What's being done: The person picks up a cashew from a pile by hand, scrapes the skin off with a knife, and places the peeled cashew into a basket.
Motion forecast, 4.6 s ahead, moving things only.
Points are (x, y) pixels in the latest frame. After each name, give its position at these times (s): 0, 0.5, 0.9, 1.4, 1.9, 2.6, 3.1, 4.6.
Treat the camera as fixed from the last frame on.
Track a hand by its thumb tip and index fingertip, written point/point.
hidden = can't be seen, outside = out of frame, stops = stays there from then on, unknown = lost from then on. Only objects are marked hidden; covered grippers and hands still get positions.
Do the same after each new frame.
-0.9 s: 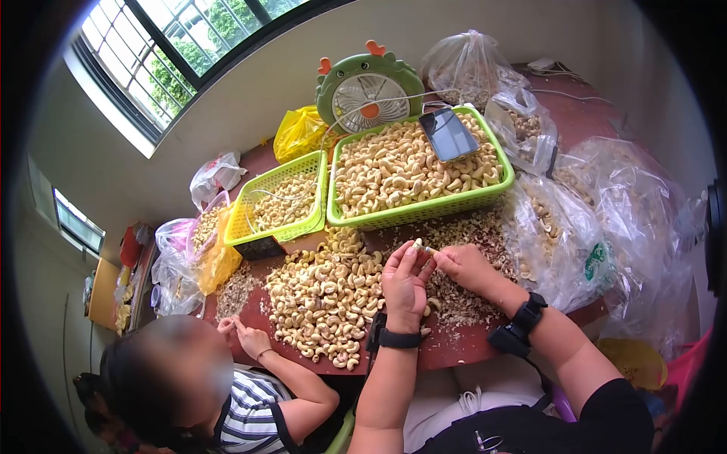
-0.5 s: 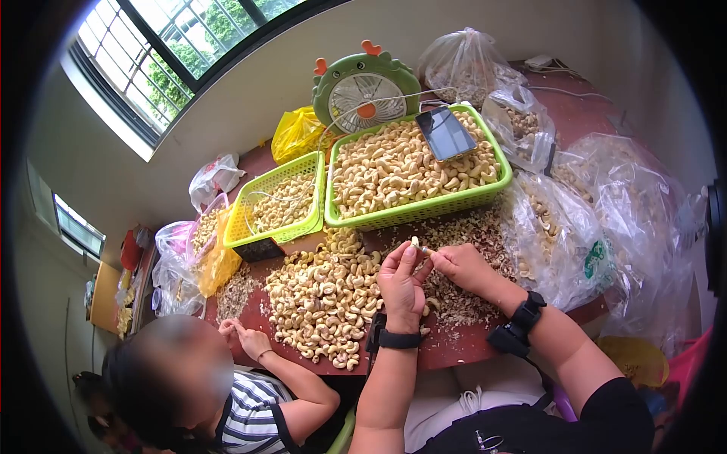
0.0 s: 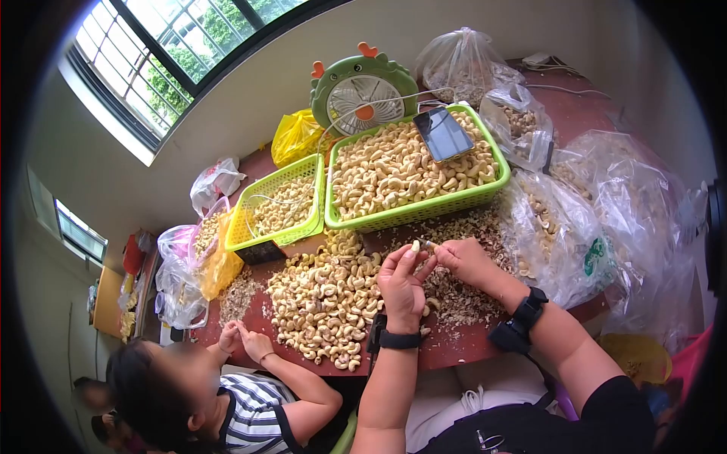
small peeling knife: (433, 245) (431, 247) (428, 250) (429, 245) (440, 230) stops
cashew nut: (416, 245) (410, 246) (413, 244) (414, 248) (397, 242) (378, 248) (362, 252) hidden
left hand: (410, 254)/(409, 246) (409, 251)/(404, 243) (411, 252)/(409, 241) (412, 254)/(411, 242) (390, 242)/(397, 234) (389, 269)/(380, 256) (352, 261)/(360, 255) (369, 279)/(367, 279)
right hand: (436, 251)/(442, 261) (434, 253)/(445, 262) (433, 257)/(438, 263) (436, 253)/(443, 261) (448, 231)/(461, 245) (445, 234)/(451, 250) (450, 235)/(453, 247) (448, 240)/(458, 252)

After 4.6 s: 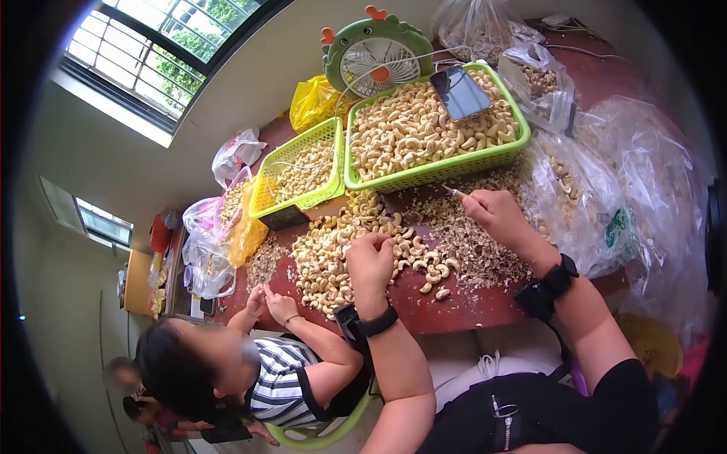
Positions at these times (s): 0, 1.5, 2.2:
small peeling knife: (456, 192) (444, 214) (451, 206)
cashew nut: hidden (429, 207) (434, 222)
left hand: (388, 240)/(386, 240) (425, 216)/(429, 208) (433, 233)/(431, 229)
right hand: (466, 201)/(476, 213) (451, 222)/(461, 231) (458, 211)/(468, 223)

